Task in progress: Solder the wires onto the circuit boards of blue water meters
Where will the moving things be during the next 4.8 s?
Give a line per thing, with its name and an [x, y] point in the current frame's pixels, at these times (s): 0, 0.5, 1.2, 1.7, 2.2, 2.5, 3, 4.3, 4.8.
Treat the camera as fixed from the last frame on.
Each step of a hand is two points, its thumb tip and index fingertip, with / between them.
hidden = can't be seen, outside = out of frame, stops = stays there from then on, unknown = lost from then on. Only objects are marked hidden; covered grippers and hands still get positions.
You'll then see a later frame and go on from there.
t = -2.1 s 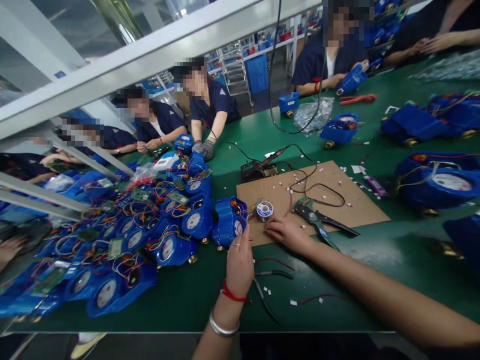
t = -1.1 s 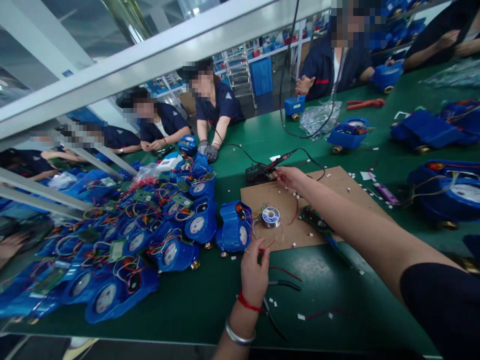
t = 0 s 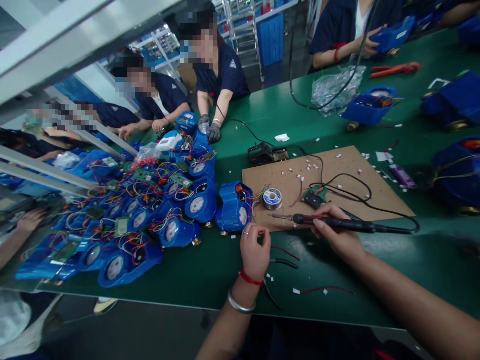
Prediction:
left hand: [265, 231]/[267, 235] [265, 230]/[267, 234] [265, 230]/[267, 233] [265, 231]/[267, 234] [264, 230]/[266, 234] [265, 230]/[266, 234] [266, 229]/[267, 234] [263, 228]/[268, 225] [266, 226]/[269, 226]
right hand: [313, 222]/[317, 218] [312, 223]/[315, 222] [312, 222]/[314, 221] [312, 224]/[313, 222] [311, 223]/[313, 222] [313, 223]/[315, 221] [311, 223]/[314, 222] [322, 215]/[323, 212] [318, 218]/[321, 215]

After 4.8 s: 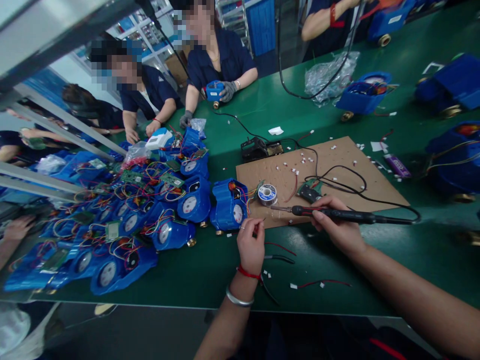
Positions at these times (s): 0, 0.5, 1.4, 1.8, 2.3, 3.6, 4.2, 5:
black soldering iron: [332, 214] [328, 218] [328, 218] [333, 209] [325, 148] [278, 134] stops
thin red lead wire: [260, 220] [261, 221] [260, 220] [260, 220] [257, 222] [255, 223] [256, 223] [254, 206]
left hand: [261, 224]/[264, 223] [261, 223]/[263, 225] [261, 223]/[263, 225] [260, 223]/[262, 224] [257, 223]/[258, 223] [255, 226]/[259, 225] [254, 227]/[258, 226] [254, 211]/[258, 210]
right hand: [313, 213]/[316, 210] [307, 219]/[310, 217] [307, 219]/[309, 217] [316, 209]/[317, 206] [309, 148]/[310, 153] [259, 165]/[263, 170] [256, 183]/[254, 185] [267, 197]/[262, 193]

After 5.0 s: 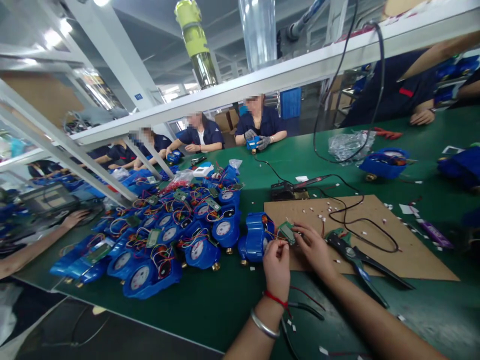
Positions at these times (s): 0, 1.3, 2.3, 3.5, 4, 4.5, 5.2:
black soldering iron: [308, 182] [308, 182] [308, 182] [328, 181] [330, 196] [335, 190] [349, 194]
right hand: [297, 236]/[292, 231] [293, 240]/[291, 243] [298, 238]/[288, 232] [317, 180]/[318, 182] [316, 199]/[320, 197] [327, 188]/[326, 191] [335, 191]/[336, 194]

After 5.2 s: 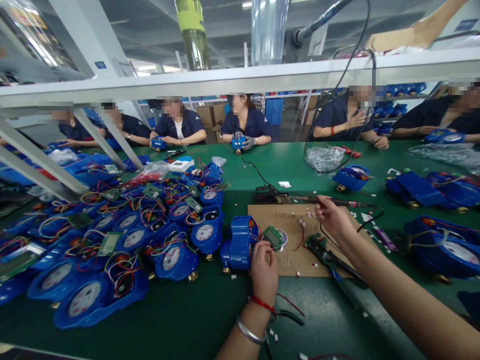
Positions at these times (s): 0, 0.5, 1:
black soldering iron: [331, 202] [337, 230] [338, 250]
right hand: [319, 199]/[318, 201] [331, 225]/[328, 227] [317, 244]/[315, 237]

